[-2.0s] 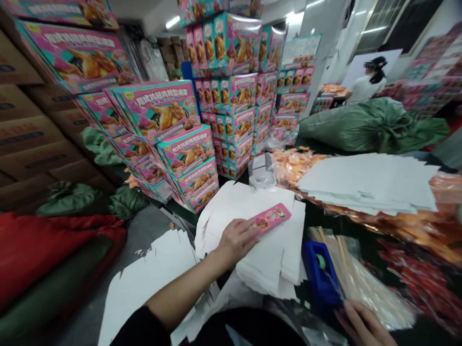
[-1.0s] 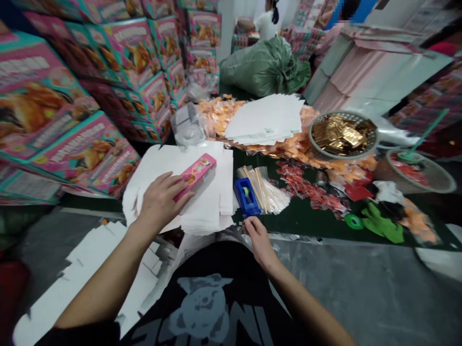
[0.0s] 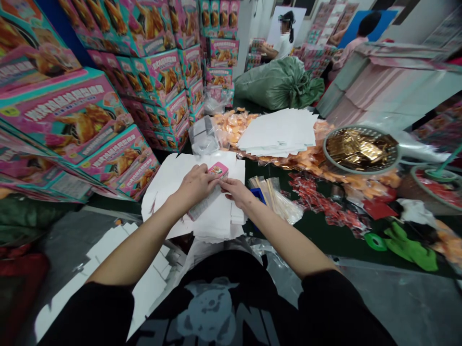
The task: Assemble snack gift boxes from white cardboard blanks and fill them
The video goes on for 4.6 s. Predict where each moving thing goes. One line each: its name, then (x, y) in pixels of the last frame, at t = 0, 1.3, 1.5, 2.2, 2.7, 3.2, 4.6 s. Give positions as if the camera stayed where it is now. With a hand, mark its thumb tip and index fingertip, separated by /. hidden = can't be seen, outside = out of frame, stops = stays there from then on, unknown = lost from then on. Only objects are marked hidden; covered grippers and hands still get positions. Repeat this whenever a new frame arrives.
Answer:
pink snack gift box: (211, 183) (208, 187) (208, 188) (207, 184) (207, 182) (206, 185) (193, 199)
left hand: (218, 180)/(218, 178) (218, 181)/(218, 174) (218, 181)/(219, 174) (199, 197)/(200, 191) (196, 202)/(201, 192) (198, 196)/(199, 193) (177, 210)/(170, 202)
right hand: (216, 181)/(219, 184) (274, 224)/(273, 229) (270, 228)/(270, 232) (202, 197)/(208, 201) (196, 196)/(201, 201) (198, 204)/(199, 202) (220, 199)/(221, 193)

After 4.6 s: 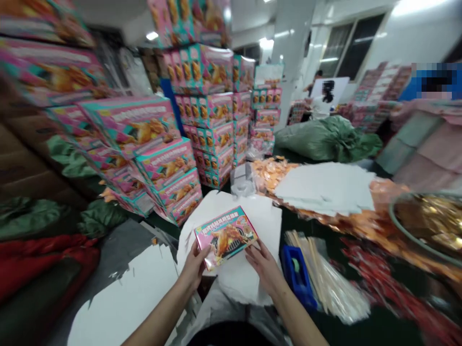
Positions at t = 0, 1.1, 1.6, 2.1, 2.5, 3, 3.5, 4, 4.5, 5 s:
pink snack gift box: (226, 236) hidden (210, 206) stops
white cardboard box blank: (325, 186) (320, 182) (264, 244) (250, 251) (246, 252) (245, 252) (243, 250) (252, 235) (246, 239) (243, 232)
right hand: (252, 245)/(254, 238) (316, 197)/(313, 197) (286, 299)/(274, 291) (310, 330)/(308, 304) (303, 317)/(292, 297) (271, 303)/(270, 303) (277, 296)/(276, 296) (278, 328)/(264, 321) (275, 305)/(265, 285) (269, 277)/(268, 289)

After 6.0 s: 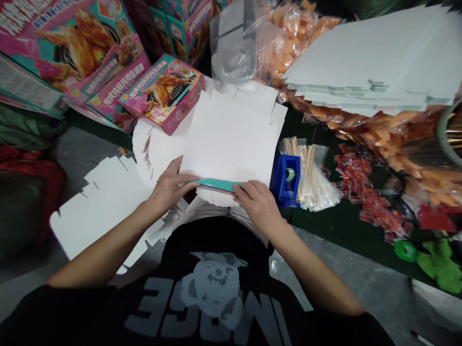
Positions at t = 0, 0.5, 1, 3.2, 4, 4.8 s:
white cardboard box blank: (231, 142) (227, 147) (276, 104) (194, 144) (304, 153) (263, 138)
left hand: (199, 181)/(199, 177) (193, 190)/(196, 194) (205, 185)/(202, 183) (192, 179)/(189, 176) (223, 211)/(218, 203) (210, 197)/(207, 196)
right hand: (237, 195)/(233, 186) (227, 204)/(219, 196) (253, 214)/(252, 210) (283, 70)/(280, 53) (294, 268)/(319, 312) (229, 209)/(216, 209)

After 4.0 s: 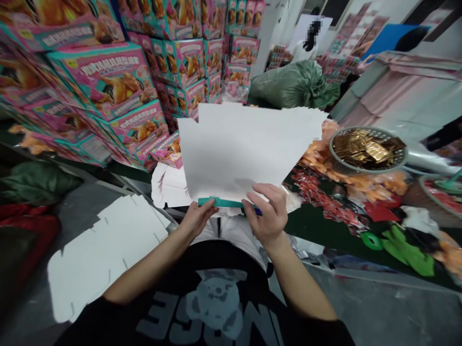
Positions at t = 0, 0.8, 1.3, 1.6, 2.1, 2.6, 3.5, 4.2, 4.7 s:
white cardboard box blank: (240, 156) (234, 162) (223, 158) (197, 146) (211, 174) (217, 171) stops
right hand: (245, 200)/(243, 193) (220, 208)/(211, 207) (215, 205)/(207, 206) (242, 198)/(236, 190) (247, 196)/(246, 184) (242, 202)/(239, 201) (239, 216)/(232, 203) (236, 207)/(231, 201) (238, 205)/(234, 201)

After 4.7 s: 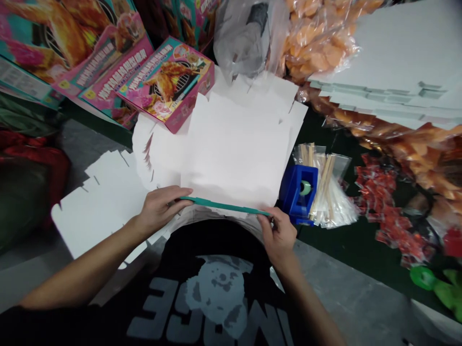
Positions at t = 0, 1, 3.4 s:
white cardboard box blank: (237, 154) (243, 154) (251, 147)
left hand: (193, 201)/(195, 196) (200, 203)/(203, 201) (234, 202)/(226, 197)
right hand: (261, 213)/(257, 209) (243, 213)/(239, 217) (268, 230)/(272, 205)

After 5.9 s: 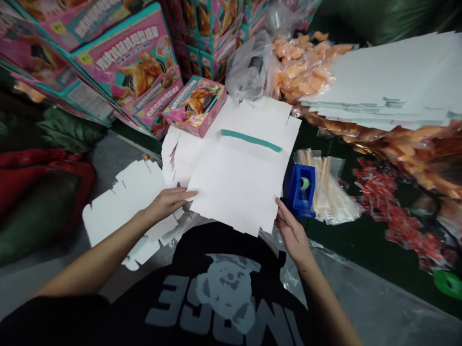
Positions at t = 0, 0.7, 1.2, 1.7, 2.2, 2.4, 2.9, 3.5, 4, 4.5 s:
white cardboard box blank: (240, 175) (241, 173) (243, 169) (245, 165) (247, 157) (247, 158) (249, 157) (248, 159) (251, 160) (255, 174)
left hand: (187, 199)/(195, 194) (202, 193)/(197, 194) (203, 188)/(209, 187) (200, 196)/(206, 184) (209, 177)/(209, 181) (211, 177)/(211, 180) (212, 178)/(209, 186) (216, 191)/(216, 183) (205, 185)/(205, 184) (216, 192)/(214, 196)

